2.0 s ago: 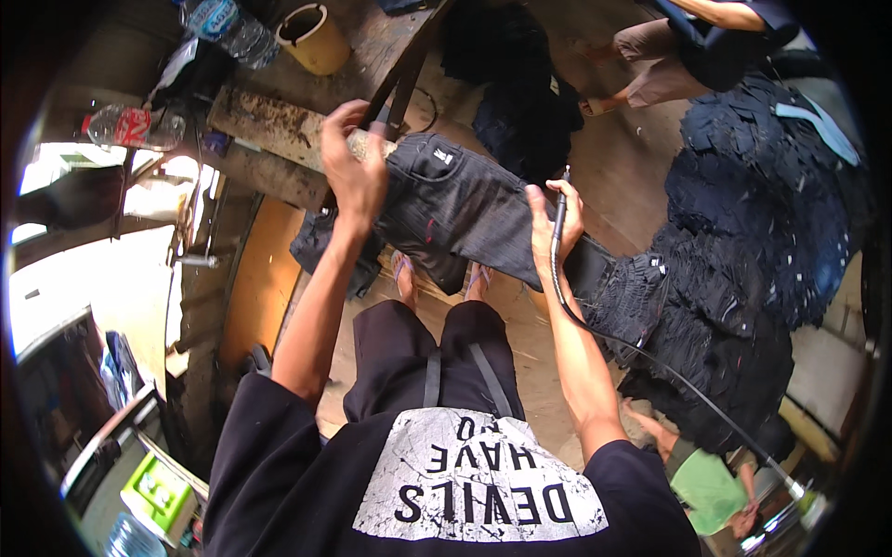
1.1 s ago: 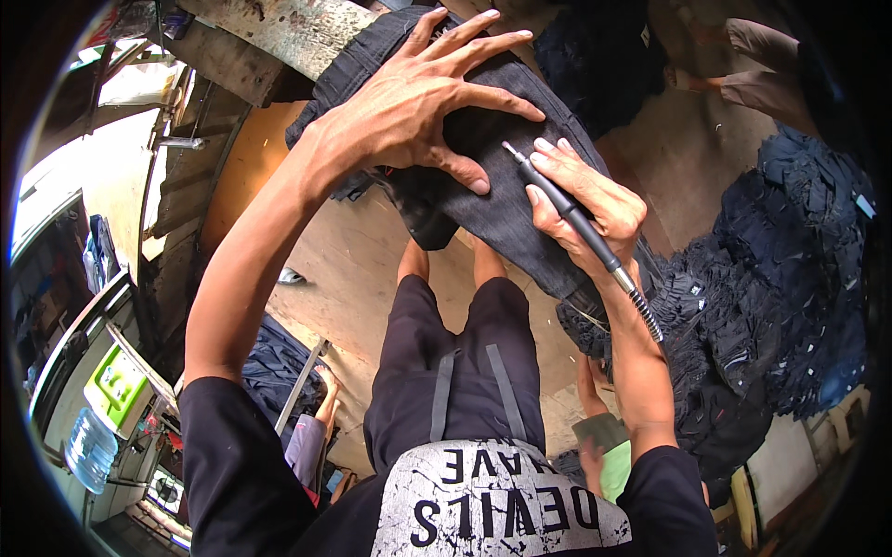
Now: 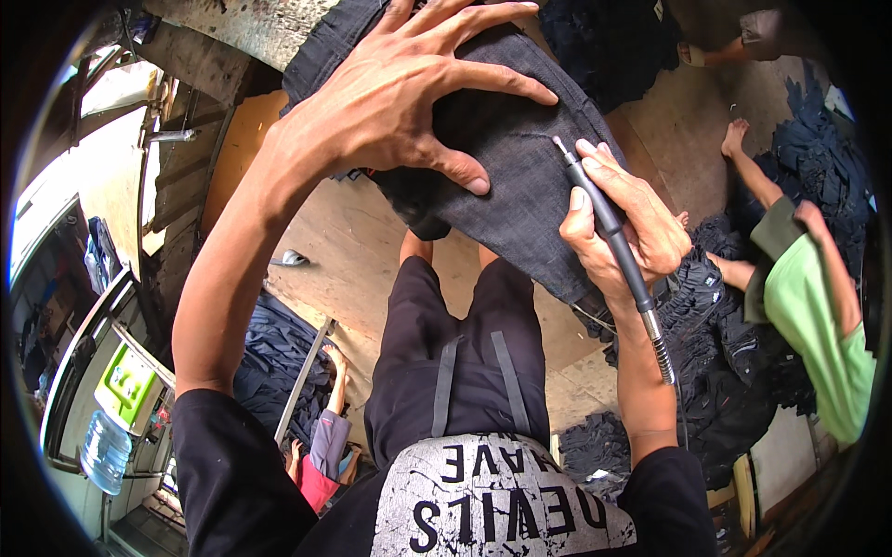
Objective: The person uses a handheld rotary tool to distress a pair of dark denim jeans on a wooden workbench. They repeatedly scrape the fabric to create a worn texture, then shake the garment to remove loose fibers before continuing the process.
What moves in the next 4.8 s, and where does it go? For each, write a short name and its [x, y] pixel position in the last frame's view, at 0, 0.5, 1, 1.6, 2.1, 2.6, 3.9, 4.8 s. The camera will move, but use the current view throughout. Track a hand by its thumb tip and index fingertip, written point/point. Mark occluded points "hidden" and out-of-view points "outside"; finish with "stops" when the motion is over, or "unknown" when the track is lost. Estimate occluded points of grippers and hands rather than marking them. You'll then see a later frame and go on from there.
black handheld rotary tool: [604, 216] [590, 200] [597, 215] [598, 227] [694, 308] [653, 234] [581, 240] [537, 225]
dark denim jeans: [495, 160] [491, 158] [496, 158] [497, 158] [469, 143] [490, 161] [510, 145] [490, 120]
left hand: [490, 190]/[553, 100] [489, 181]/[557, 96] [489, 191]/[557, 98] [492, 197]/[558, 100] [326, 99]/[281, 58] [266, 108]/[255, 92] [418, 116]/[442, 110] [445, 174]/[455, 103]
right hand: [586, 188]/[591, 154] [563, 166]/[570, 129] [575, 186]/[574, 151] [576, 195]/[575, 161] [700, 255]/[693, 223] [634, 203]/[654, 203] [511, 213]/[582, 186] [486, 191]/[484, 163]

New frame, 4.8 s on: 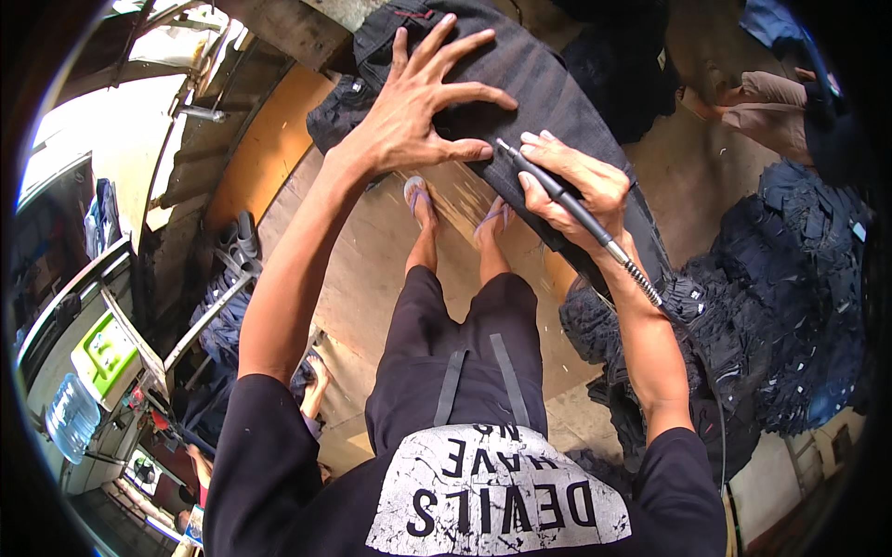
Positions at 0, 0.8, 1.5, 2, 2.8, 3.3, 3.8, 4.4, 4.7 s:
black handheld rotary tool: [564, 199] [561, 190] [559, 178] [557, 180] [560, 197] [645, 200] [630, 200] [664, 388] [573, 361]
dark denim jeans: [537, 118] [515, 118] [510, 107] [506, 113] [513, 118] [501, 119] [508, 113] [616, 318] [421, 194]
left hand: [494, 158]/[509, 106] [490, 172]/[518, 104] [485, 171]/[514, 106] [490, 170]/[518, 104] [488, 171]/[515, 105] [485, 133]/[484, 51] outside/[466, 11] [582, 267]/[568, 245] [440, 249]/[436, 243]
right hand: [527, 171]/[530, 148] [534, 168]/[531, 142] [537, 157]/[533, 128] [537, 160]/[531, 132] [537, 177]/[534, 151] [639, 165]/[641, 134] [632, 169]/[638, 169] [669, 362]/[676, 361] [563, 325]/[573, 325]

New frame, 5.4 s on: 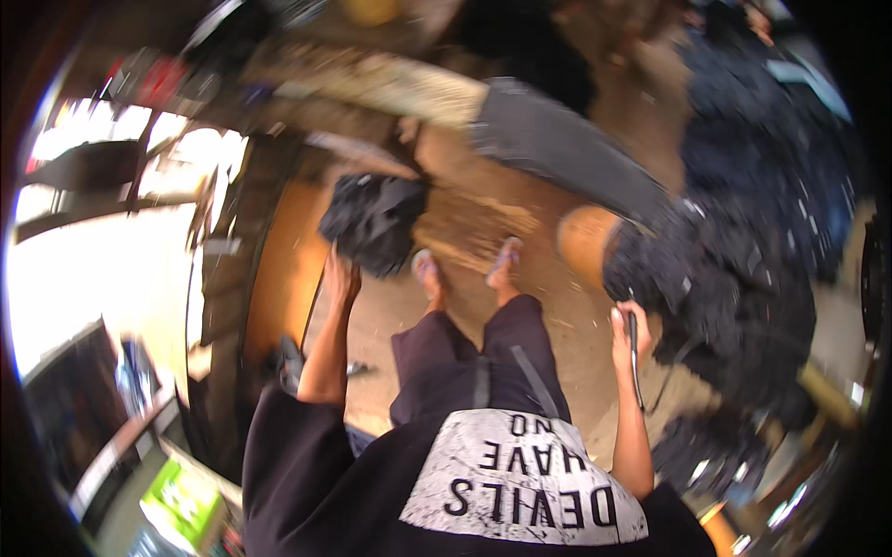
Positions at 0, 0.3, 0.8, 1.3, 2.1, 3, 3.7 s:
black handheld rotary tool: [633, 338] [687, 298] [709, 278] [617, 216] [616, 167] [639, 163] [591, 153]
dark denim jeans: [655, 267] [655, 267] [677, 246] [603, 206] [529, 155] [525, 163] [529, 168]
left hand: [358, 260]/[335, 241] [462, 307]/[471, 286] [701, 237]/[709, 210] [577, 138]/[617, 143] [538, 127]/[547, 120] [511, 79]/[507, 45] [545, 158]/[548, 105]
right hand: [615, 312]/[622, 308] [676, 269]/[694, 275] [699, 257]/[712, 257] [597, 212]/[622, 195] [588, 150]/[622, 136] [622, 134]/[617, 125] [564, 148]/[564, 132]

